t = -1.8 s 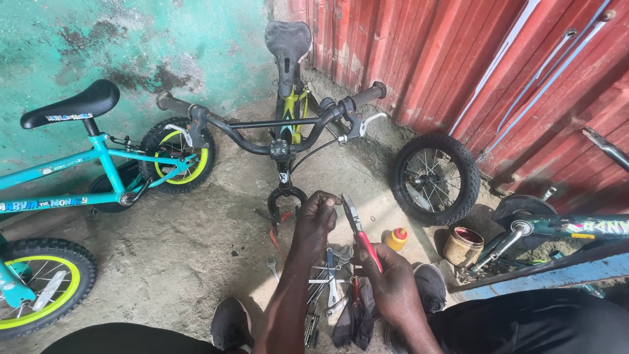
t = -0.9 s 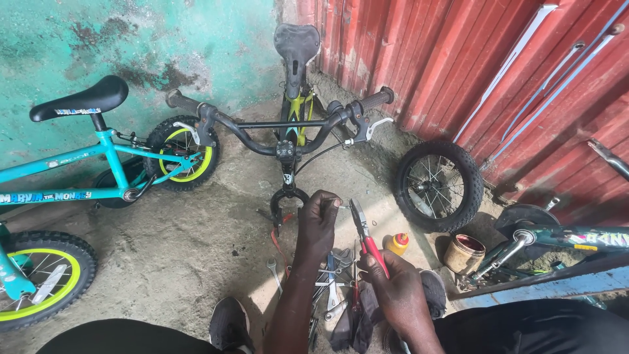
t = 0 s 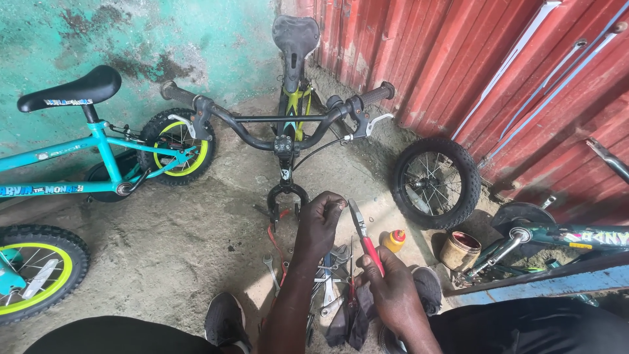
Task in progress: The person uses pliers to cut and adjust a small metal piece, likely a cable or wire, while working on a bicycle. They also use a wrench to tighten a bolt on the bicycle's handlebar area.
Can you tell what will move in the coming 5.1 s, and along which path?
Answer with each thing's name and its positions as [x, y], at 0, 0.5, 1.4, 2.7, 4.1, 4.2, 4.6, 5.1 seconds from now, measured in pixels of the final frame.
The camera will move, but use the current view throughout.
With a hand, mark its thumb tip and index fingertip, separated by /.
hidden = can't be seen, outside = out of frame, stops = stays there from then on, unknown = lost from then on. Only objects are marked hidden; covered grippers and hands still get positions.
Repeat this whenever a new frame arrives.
red-handled pliers: [366, 240] [366, 246] [390, 234] [406, 239] [397, 230] [403, 227] [414, 201] [397, 211]
thin metal brake cable: [344, 206] [349, 213] [343, 201] [359, 233] [278, 203] [275, 203] [300, 188] [357, 216]
left hand: [340, 208]/[345, 208] [343, 214]/[342, 215] [337, 200]/[343, 194] [354, 227]/[358, 232] [165, 164]/[169, 153] [162, 166]/[165, 155] [190, 207]/[194, 203] [340, 218]/[336, 240]
right hand: [367, 261]/[360, 267] [369, 273]/[375, 268] [380, 257]/[371, 247] [384, 220]/[372, 236] [374, 233]/[371, 237] [379, 228]/[379, 233] [394, 203]/[391, 206] [377, 212]/[385, 206]

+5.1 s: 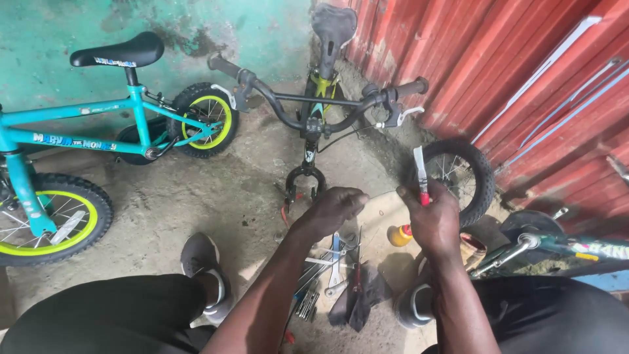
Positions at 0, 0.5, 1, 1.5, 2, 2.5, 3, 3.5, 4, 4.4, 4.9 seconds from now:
red-handled pliers: [424, 191] [407, 198] [394, 171] [397, 202] [375, 189] [371, 220] [362, 269] [370, 262] stops
thin metal brake cable: [380, 195] [356, 192] [381, 180] [350, 170] [342, 166] [342, 156] [339, 215] [361, 222] [362, 222] [364, 219] [372, 215]
left hand: [363, 194]/[356, 216] [315, 192]/[320, 194] [371, 186]/[375, 196] [341, 174]/[342, 186] [338, 174]/[340, 184] [337, 164]/[339, 175] [335, 212]/[335, 221] [349, 209]/[354, 216] [351, 206]/[367, 201] [352, 200]/[373, 196] [338, 207]/[353, 203]
right hand: [402, 192]/[410, 188] [398, 205]/[402, 202] [389, 187]/[396, 183] [391, 218]/[385, 204] [369, 213]/[355, 207] [370, 235]/[359, 236] [361, 248]/[360, 242] [386, 210]/[376, 209] [365, 230]/[366, 225] [369, 224]/[368, 226] [361, 226]/[361, 232]

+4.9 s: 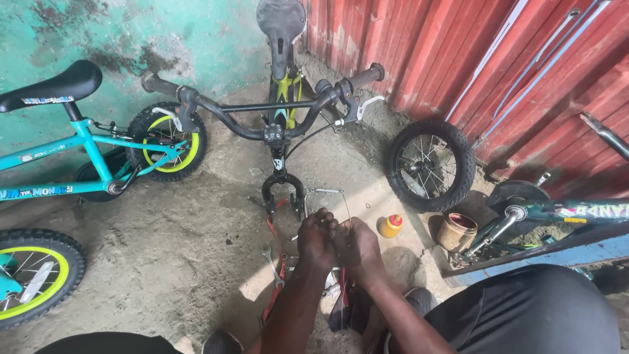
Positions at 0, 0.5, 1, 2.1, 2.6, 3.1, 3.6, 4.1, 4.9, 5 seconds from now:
red-handled pliers: [344, 284] [344, 284] [344, 284] [344, 284] [344, 284] [346, 246] hidden hidden hidden hidden
thin metal brake cable: [346, 216] [332, 222] [335, 222] [349, 219] [326, 212] [320, 212] [313, 192] [336, 191] [343, 206] [341, 207]
left hand: [312, 213]/[326, 206] [316, 205]/[339, 202] [326, 211]/[336, 223] [343, 211]/[346, 212] [320, 211]/[326, 212] [311, 206]/[321, 214] [308, 198]/[319, 200] [330, 200]/[334, 194] [335, 207]/[338, 197] [335, 206]/[338, 199]
right hand: [336, 231]/[337, 237] [339, 231]/[337, 225] [341, 223]/[336, 230] [357, 218]/[356, 237] [362, 253]/[369, 262] [344, 260]/[346, 274] [363, 228]/[370, 258] [358, 242]/[355, 248] [346, 246]/[334, 257] [346, 241]/[337, 259]

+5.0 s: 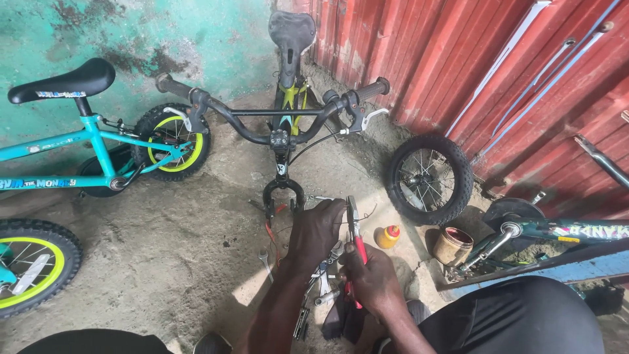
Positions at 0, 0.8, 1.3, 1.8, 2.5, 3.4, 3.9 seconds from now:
red-handled pliers: hidden [361, 235] hidden hidden [479, 228] [456, 249] [464, 250]
thin metal brake cable: [347, 214] [337, 192] [350, 201] [355, 200] [373, 196] [397, 204] [403, 207]
left hand: [341, 214]/[344, 206] [344, 204]/[349, 219] [343, 214]/[350, 206] [348, 205]/[350, 210] [369, 209]/[365, 210] [398, 219]/[385, 223] [395, 212]/[401, 238]
right hand: [351, 249]/[341, 266] [357, 244]/[363, 260] [360, 248]/[360, 271] [357, 247]/[354, 264] [372, 250]/[358, 268] [384, 260]/[364, 268] [385, 258]/[374, 254]

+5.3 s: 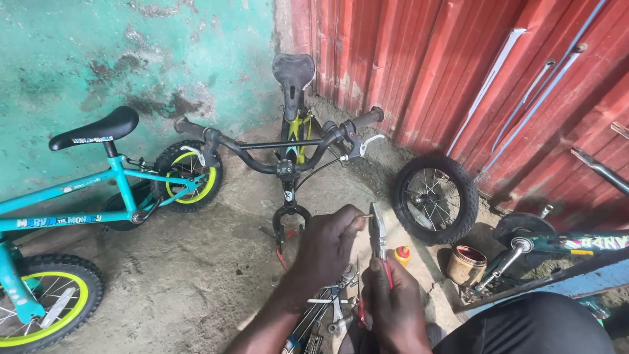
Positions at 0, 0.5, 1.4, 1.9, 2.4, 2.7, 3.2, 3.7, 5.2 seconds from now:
thin metal brake cable: [366, 215] [360, 217] [359, 212] [355, 209] [358, 213] [357, 215] [352, 215] [363, 211] [348, 204]
left hand: [361, 222]/[361, 225] [350, 226]/[353, 220] [354, 216]/[358, 220] [348, 222]/[350, 216] [354, 219]/[359, 226] [350, 214]/[356, 228] [347, 218]/[352, 224] [356, 218]/[361, 223] [347, 211]/[355, 224]
right hand: [376, 265]/[368, 286] [371, 267]/[364, 283] [362, 268]/[350, 259] [364, 269]/[350, 268] [364, 262]/[361, 278] [362, 260]/[361, 275] [362, 261]/[362, 278] [369, 260]/[355, 260] [372, 263]/[369, 255]

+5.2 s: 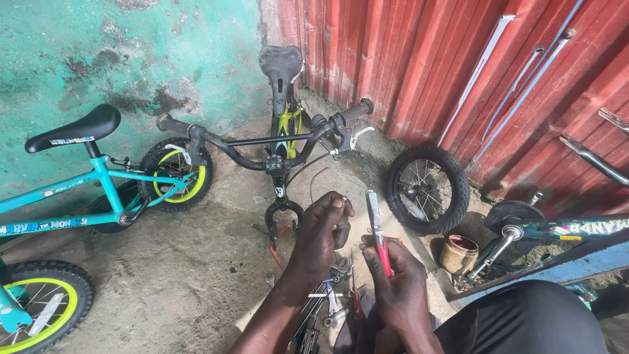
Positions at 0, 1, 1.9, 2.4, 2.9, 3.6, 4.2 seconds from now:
red-handled pliers: [379, 243] [429, 240] [383, 283] [373, 241] [379, 229] [392, 246] [396, 249]
thin metal brake cable: [340, 197] [357, 224] [337, 262] [347, 247] [345, 222] [355, 233] [358, 233]
left hand: [340, 204]/[348, 217] [380, 238]/[382, 239] [346, 274]/[352, 279] [340, 244]/[346, 246] [339, 228]/[342, 226] [348, 236]/[351, 235] [353, 239]/[353, 236]
right hand: [367, 255]/[363, 247] [416, 232]/[413, 241] [377, 279]/[378, 282] [362, 240]/[362, 243] [350, 229]/[353, 218] [358, 239]/[366, 229] [354, 238]/[367, 236]

